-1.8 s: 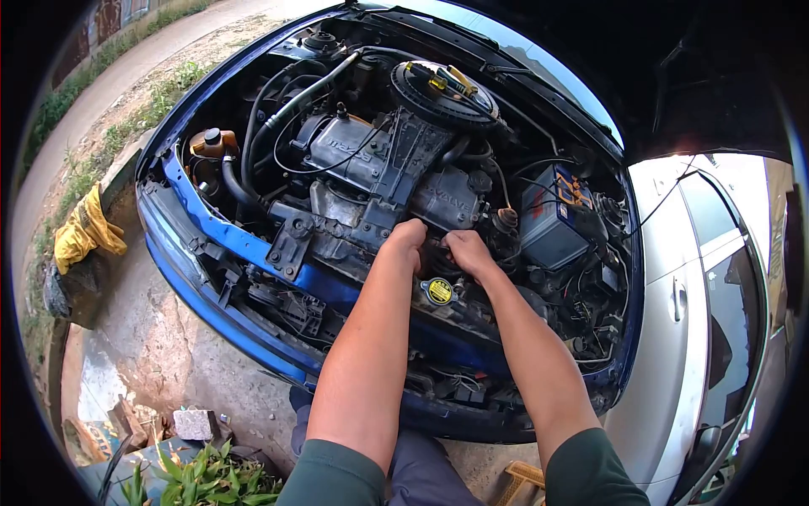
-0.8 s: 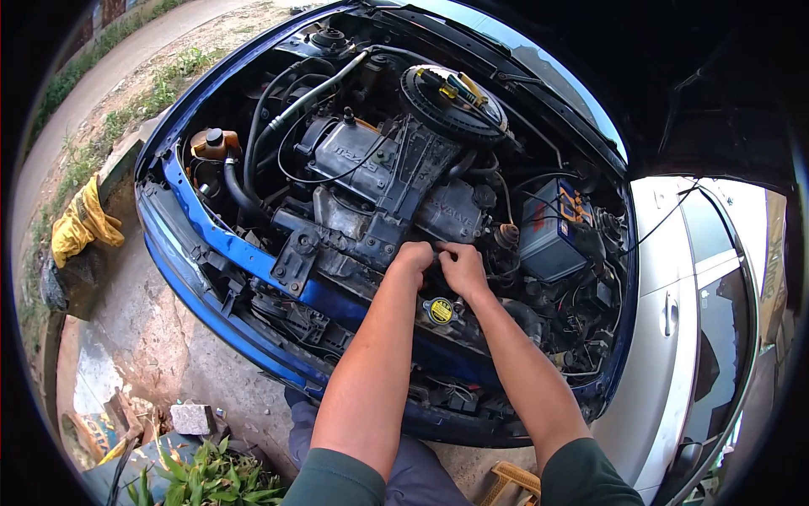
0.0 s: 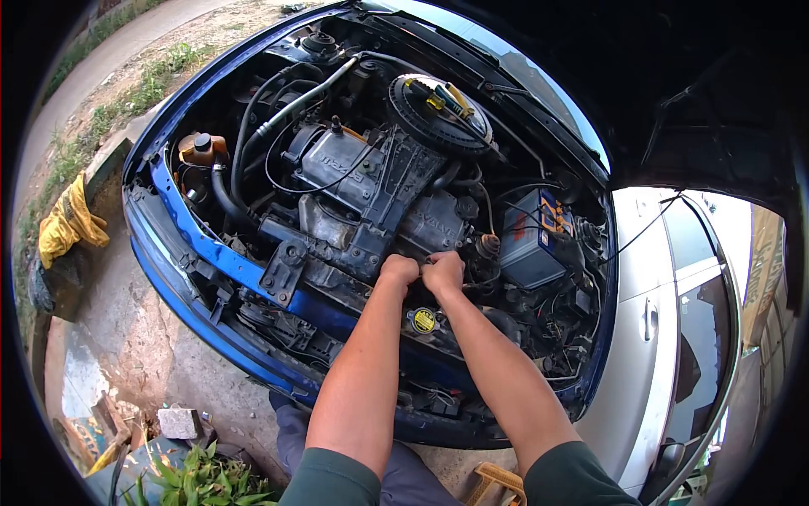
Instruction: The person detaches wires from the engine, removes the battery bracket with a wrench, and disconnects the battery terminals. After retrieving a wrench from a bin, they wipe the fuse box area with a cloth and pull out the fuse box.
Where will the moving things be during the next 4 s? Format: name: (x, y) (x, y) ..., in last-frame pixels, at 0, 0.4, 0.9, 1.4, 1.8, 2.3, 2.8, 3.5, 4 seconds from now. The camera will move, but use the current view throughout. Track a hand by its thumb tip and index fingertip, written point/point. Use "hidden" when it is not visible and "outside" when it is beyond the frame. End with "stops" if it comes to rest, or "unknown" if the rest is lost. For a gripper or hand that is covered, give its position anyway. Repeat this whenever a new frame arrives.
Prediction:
black ignition wire: (423, 263) (420, 263) (464, 286) stops
left hand: (410, 266)/(412, 270) (416, 264)/(418, 269) (413, 262)/(411, 270) (405, 252)/(410, 260) (404, 243)/(402, 261) (412, 251)/(409, 261) stops
right hand: (424, 267)/(429, 260) (423, 245)/(410, 259) (415, 258)/(425, 267) (403, 258)/(420, 268) (405, 255)/(412, 263) (408, 253)/(412, 261) (409, 256)/(415, 260) (408, 254)/(409, 256) (412, 253)/(420, 252)

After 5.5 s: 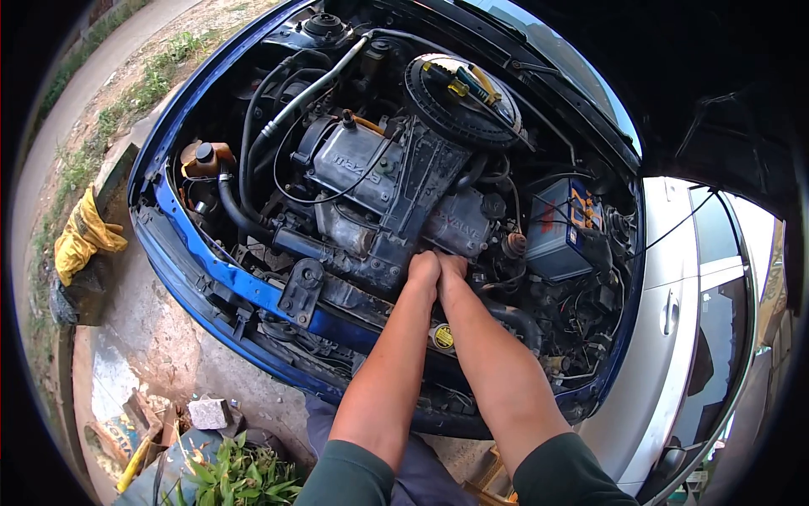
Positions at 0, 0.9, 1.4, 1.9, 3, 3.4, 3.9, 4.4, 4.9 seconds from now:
black ignition wire: (487, 287) (446, 280) (446, 280) (436, 287) (462, 298) (491, 284) (467, 291) stops
left hand: (432, 248)/(436, 254) (335, 196)/(334, 219) (337, 200)/(345, 210) (359, 214)/(360, 225) (359, 214)/(361, 220) (471, 244)/(472, 231) (497, 216)/(492, 196) (495, 221)/(496, 190) (498, 221)/(498, 187)
right hand: (430, 248)/(442, 255) (358, 224)/(358, 228) (403, 216)/(393, 224) (443, 261)/(447, 272) (432, 253)/(434, 262) (439, 271)/(440, 276) (521, 339)/(518, 326) (601, 245)/(604, 240) (557, 197)/(556, 194)

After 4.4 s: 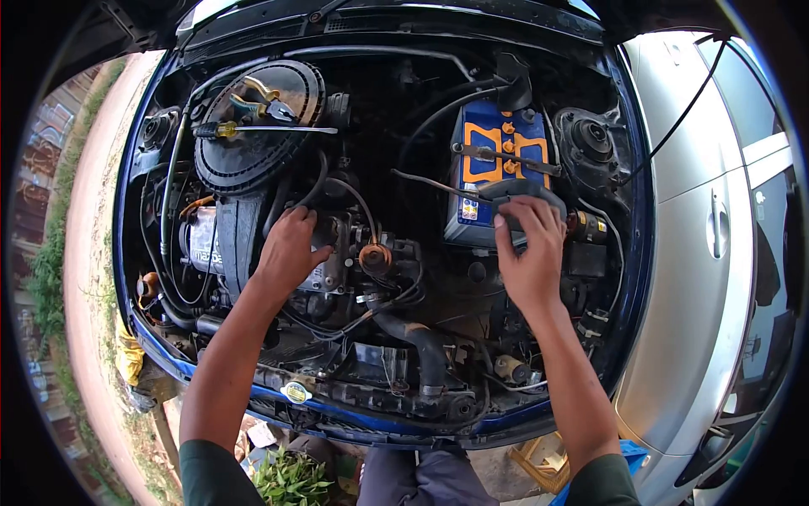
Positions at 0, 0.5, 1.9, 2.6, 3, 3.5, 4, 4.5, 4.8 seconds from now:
left hand: (324, 251)/(312, 213) (335, 244)/(307, 211) (331, 245)/(307, 209) (330, 246)/(306, 210) (332, 247)/(309, 211) (333, 245)/(311, 209) (333, 247)/(309, 208) (306, 117)/(309, 112) (343, 65)/(332, 62)
right hand: (500, 222)/(507, 210) (398, 174)/(400, 167) (339, 148)/(345, 156) (394, 213)/(399, 216) (417, 232)/(424, 250) (409, 234)/(417, 242) (412, 230)/(429, 249) (378, 91)/(377, 95) (367, 107)/(368, 101)

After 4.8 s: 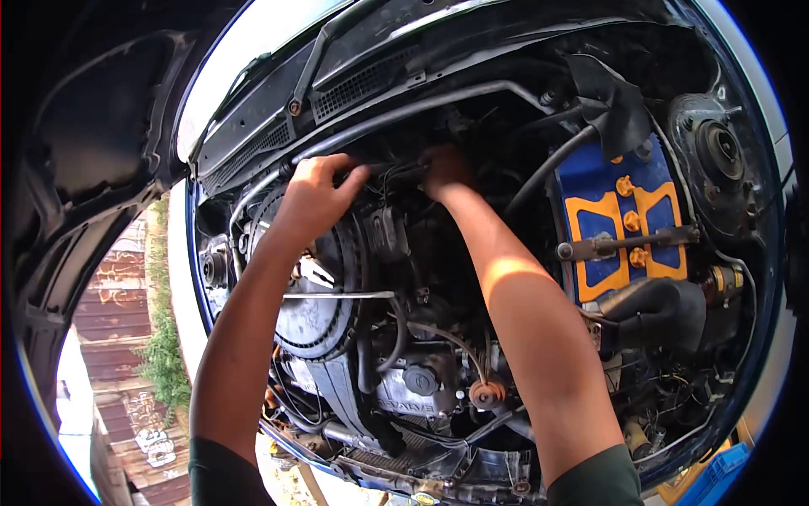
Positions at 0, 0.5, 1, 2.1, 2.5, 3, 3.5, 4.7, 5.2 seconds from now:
left hand: (360, 168)/(346, 161) (407, 198)/(406, 201) (410, 214)/(406, 205) (383, 195)/(378, 185) (388, 199)/(386, 182) (389, 196)/(390, 179) (391, 198)/(395, 185) (390, 187)/(394, 183) (395, 189)/(397, 181)
right hand: (425, 175)/(424, 164) (430, 177)/(428, 177) (424, 188)/(426, 191) (417, 185)/(421, 171) (423, 178)/(428, 170) (427, 174)/(424, 171) (429, 168)/(424, 164) (425, 178)/(425, 166) (425, 178)/(421, 171)

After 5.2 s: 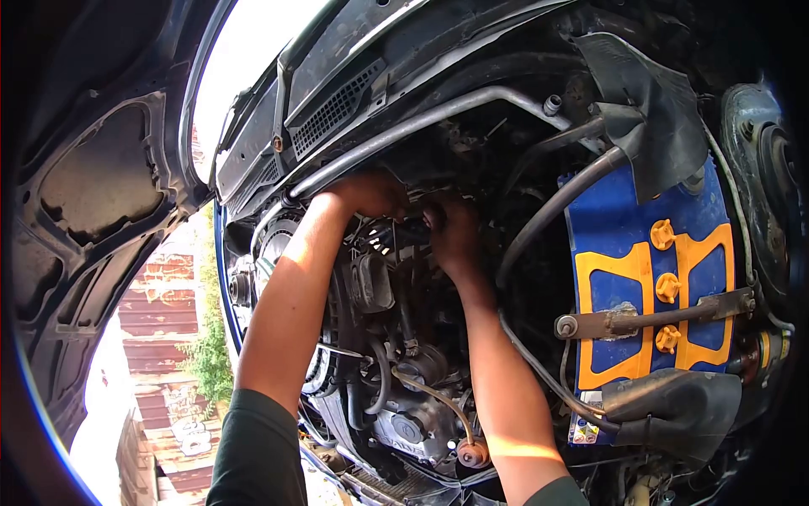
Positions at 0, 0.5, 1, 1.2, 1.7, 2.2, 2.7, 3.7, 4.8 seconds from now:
left hand: (400, 219)/(405, 208) (405, 228)/(403, 218) (408, 228)/(409, 218) (408, 226)/(410, 216) (413, 219)/(406, 199) (417, 193)/(406, 188) (343, 440)/(340, 430) outside (695, 204)/(637, 179)
right hand: (430, 207)/(425, 199) (425, 214)/(423, 208) (428, 215)/(424, 213) (427, 212)/(424, 212) (426, 215)/(426, 196) (444, 254)/(441, 229) (444, 339)/(441, 324) unknown

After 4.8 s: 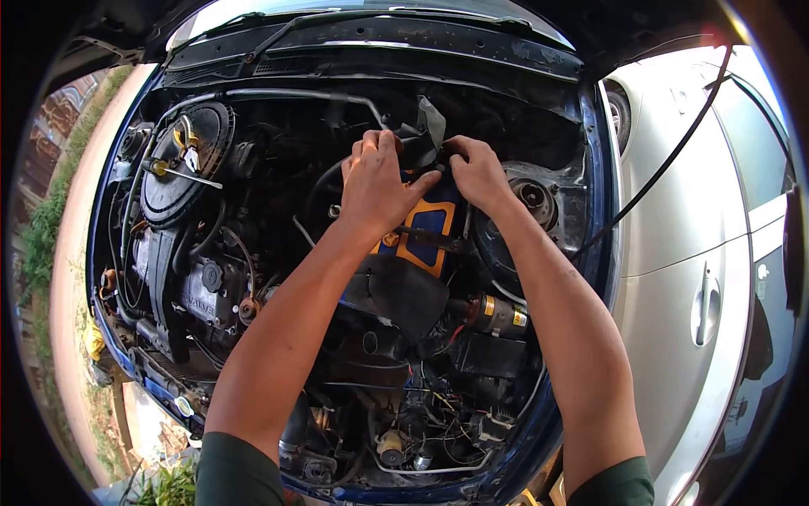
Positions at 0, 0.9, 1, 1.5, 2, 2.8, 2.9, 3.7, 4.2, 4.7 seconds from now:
black rubber battery terminal cover: (425, 133) (431, 113) (433, 112) (439, 122) (440, 128) (436, 132) (438, 133) (440, 138) stops
left hand: (425, 172)/(397, 150) (419, 126)/(403, 130) (422, 127)/(407, 130) (424, 137)/(411, 138) (421, 152)/(408, 152) (422, 158)/(419, 129) (425, 165)/(422, 140) (433, 180)/(424, 154) (430, 182)/(429, 157) (428, 180)/(416, 162)
right hand: (455, 154)/(445, 145) (442, 138)/(436, 133) (443, 140)/(439, 135) (445, 149)/(444, 150) (440, 153)/(444, 157) (461, 165)/(466, 158) (460, 180)/(463, 169) (452, 183)/(455, 175) (452, 184)/(456, 180) (459, 179)/(458, 177)

